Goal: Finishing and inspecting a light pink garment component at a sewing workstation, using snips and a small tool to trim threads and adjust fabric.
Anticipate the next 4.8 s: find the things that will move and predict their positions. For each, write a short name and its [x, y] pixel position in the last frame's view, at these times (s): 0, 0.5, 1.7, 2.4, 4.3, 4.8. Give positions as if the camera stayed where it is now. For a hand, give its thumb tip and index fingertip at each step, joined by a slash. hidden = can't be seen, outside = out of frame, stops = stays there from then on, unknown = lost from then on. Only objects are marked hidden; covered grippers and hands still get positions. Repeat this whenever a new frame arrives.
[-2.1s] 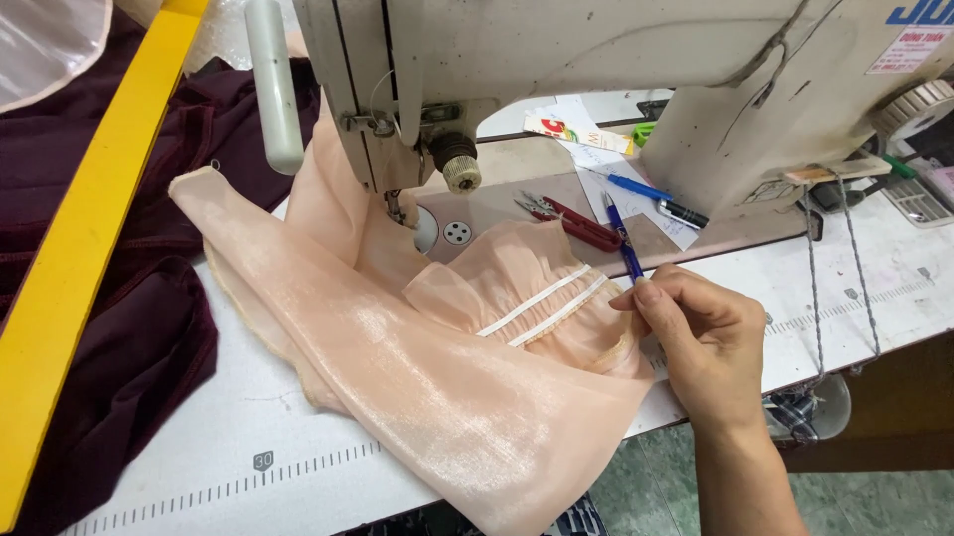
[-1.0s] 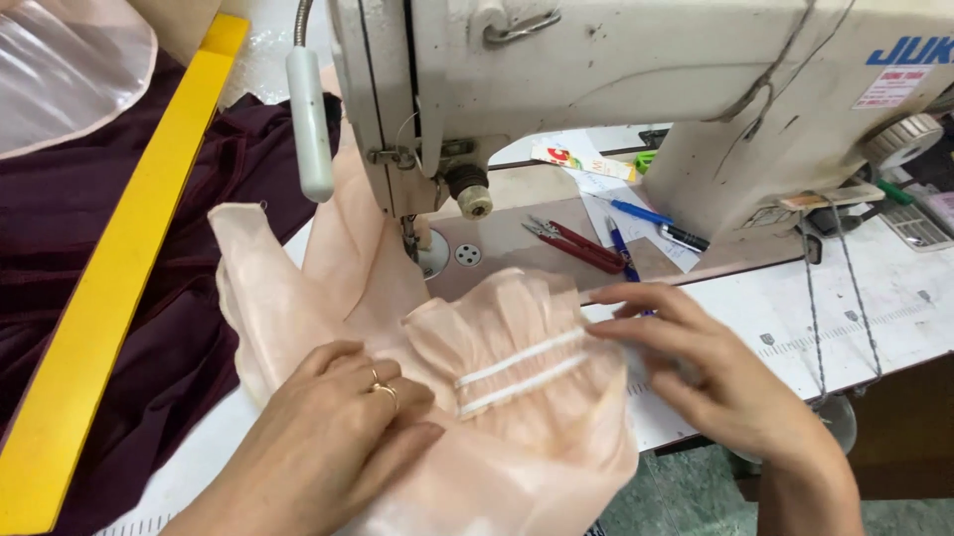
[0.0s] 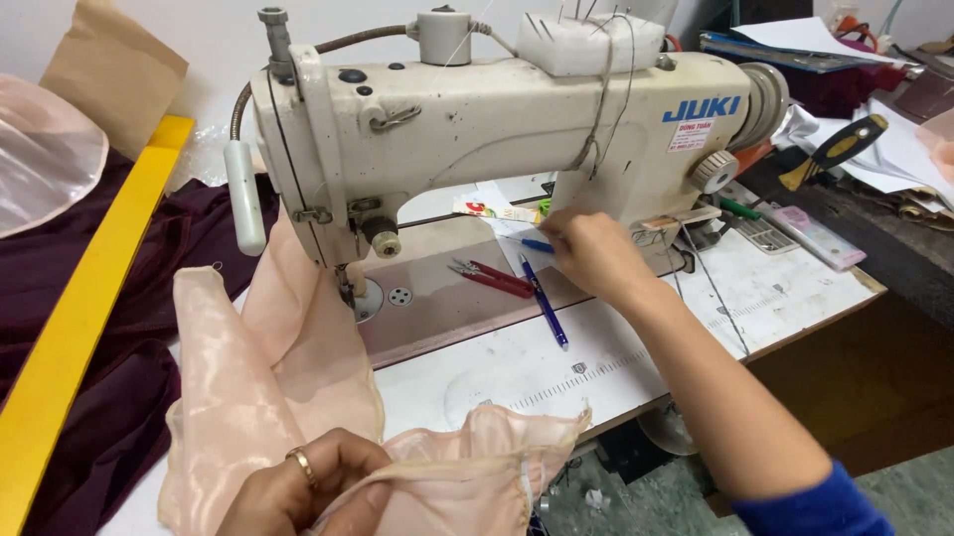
light pink sleeve with gathered cuff: [380, 491] outside outside outside hidden hidden
blue-handled seam ripper: [540, 246] [592, 260] outside outside hidden hidden
left hand: [390, 486]/[391, 495] [397, 505]/[410, 498] outside outside unknown
right hand: [562, 241]/[541, 234] [578, 273]/[561, 276] outside outside [687, 402]/[672, 400] [765, 418]/[738, 413]

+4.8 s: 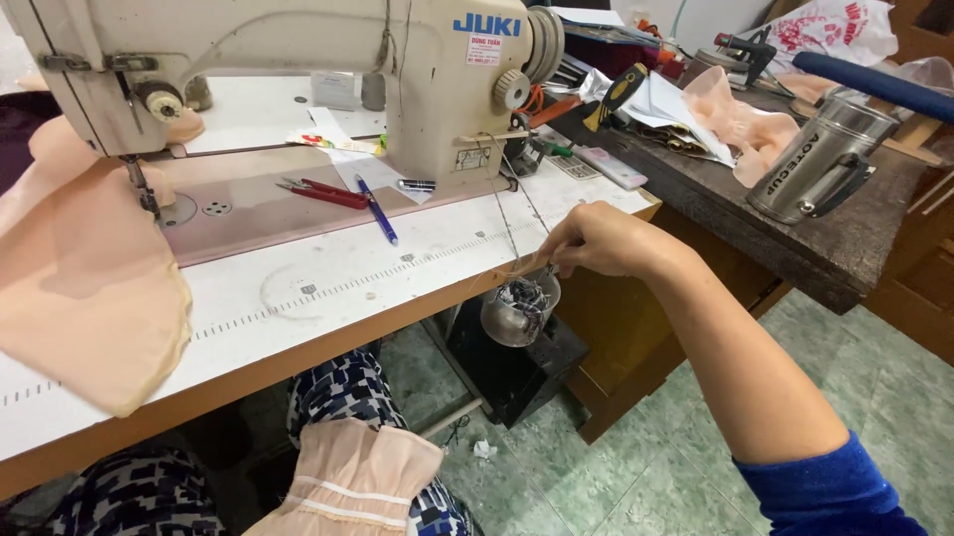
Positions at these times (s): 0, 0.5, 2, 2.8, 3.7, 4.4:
blue-handled seam ripper: hidden hidden hidden [304, 327] hidden outside
red thread snips: [328, 194] [328, 194] [322, 191] [209, 321] outside outside
right hand: [556, 260]/[540, 265] [498, 271]/[476, 267] [354, 201]/[342, 193] [226, 335]/[221, 323] outside outside

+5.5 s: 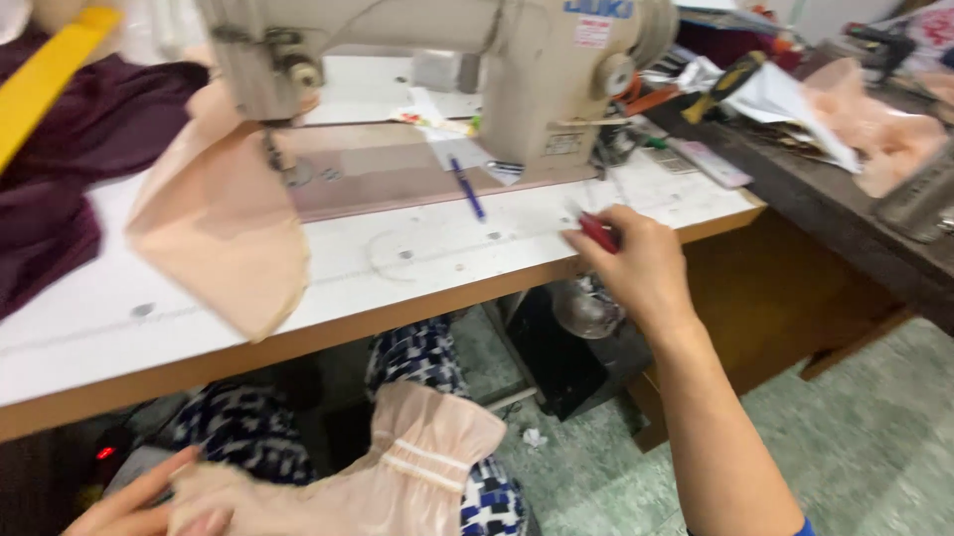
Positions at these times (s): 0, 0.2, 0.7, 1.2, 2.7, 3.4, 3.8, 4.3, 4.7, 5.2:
light pink sleeve with gathered cuff: outside [336, 529] outside outside outside outside stops
blue-handled seam ripper: hidden hidden hidden [350, 465] outside outside stops
red thread snips: [596, 229] [448, 233] [339, 235] [340, 262] stops
right hand: [566, 236]/[589, 243] [426, 244]/[473, 248] [342, 268]/[329, 266] [262, 494]/[278, 504] [266, 521]/[234, 498] outside/[220, 501] stops

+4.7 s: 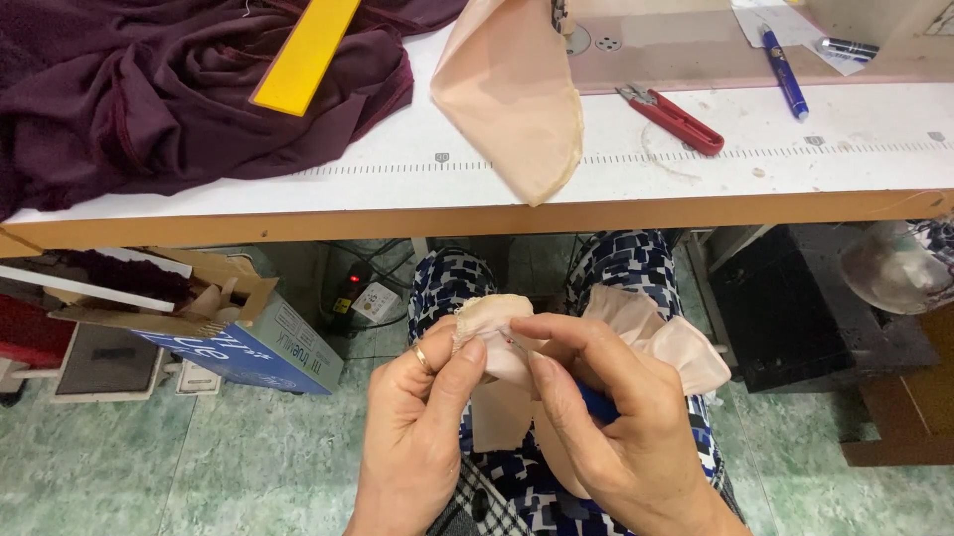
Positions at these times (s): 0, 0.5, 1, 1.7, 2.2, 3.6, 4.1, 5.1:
left hand: [478, 343]/[519, 359] [477, 342]/[523, 334] [475, 343]/[522, 345] [475, 345]/[521, 342] [477, 344]/[521, 341] [481, 350]/[521, 359] [480, 346]/[503, 312] [486, 351]/[513, 336]

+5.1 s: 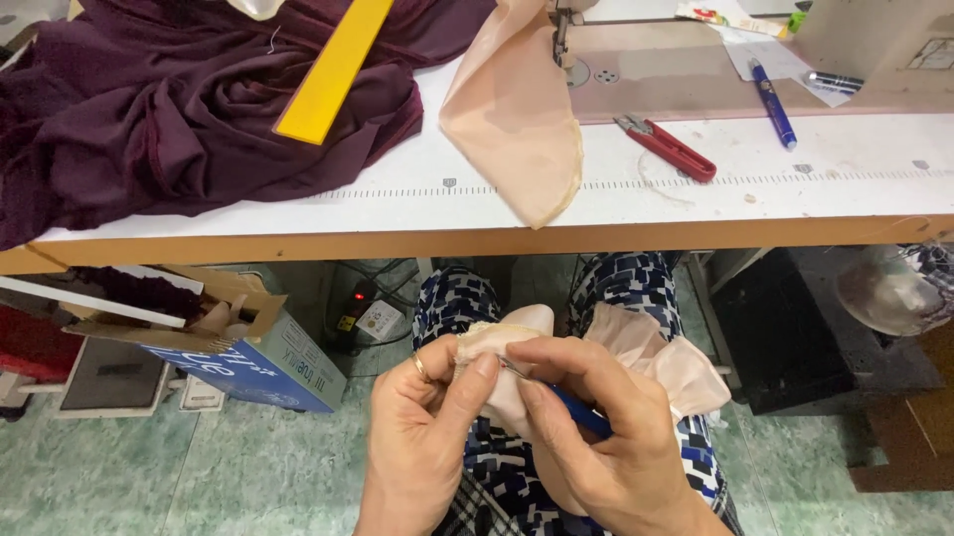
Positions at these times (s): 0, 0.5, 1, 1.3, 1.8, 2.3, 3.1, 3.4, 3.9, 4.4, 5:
light pink sleeve with gathered cuff: [514, 387] [541, 387] [542, 385] [542, 384] [532, 375] [506, 367] stops
blue-handled seam ripper: [578, 411] [577, 420] [575, 426] [576, 424] [619, 412] [587, 405] stops
left hand: [491, 362]/[517, 349] [504, 370]/[519, 373] [500, 374]/[515, 368] [505, 373]/[518, 374] [480, 350]/[505, 319] [471, 352]/[492, 307] [473, 350]/[493, 308] [473, 351]/[494, 311] stops
right hand: [532, 388]/[516, 351] [530, 383]/[515, 361] [530, 385]/[516, 368] [534, 379]/[519, 364] [575, 356]/[549, 331] [535, 363]/[521, 328] stops

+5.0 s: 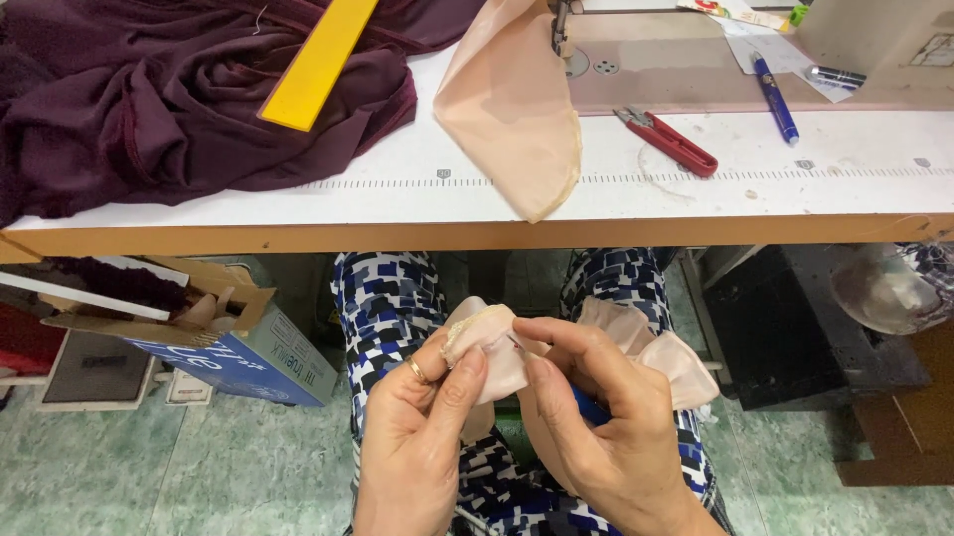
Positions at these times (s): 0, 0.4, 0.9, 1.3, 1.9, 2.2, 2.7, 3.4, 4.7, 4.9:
light pink sleeve with gathered cuff: [507, 372] [508, 372] [509, 373] [511, 371] [521, 373] [532, 375] [554, 400] [533, 386] [527, 380] [527, 380]
blue-handled seam ripper: [587, 406] [585, 406] [584, 405] [585, 406] [591, 417] [595, 414] [600, 416] stops
left hand: [479, 356]/[501, 313] [480, 354]/[500, 312] [479, 356]/[497, 309] [483, 357]/[504, 311] [499, 360]/[521, 314] [513, 368]/[537, 361] [497, 368]/[525, 365] [497, 368]/[525, 357] [505, 368]/[533, 343] [507, 367]/[535, 347]
right hand: [532, 369]/[523, 330] [533, 369]/[525, 332] [531, 368]/[523, 332] [532, 369]/[524, 329] [548, 368]/[534, 328] [560, 357]/[533, 330] [615, 334]/[565, 317] [549, 382]/[528, 339] stops

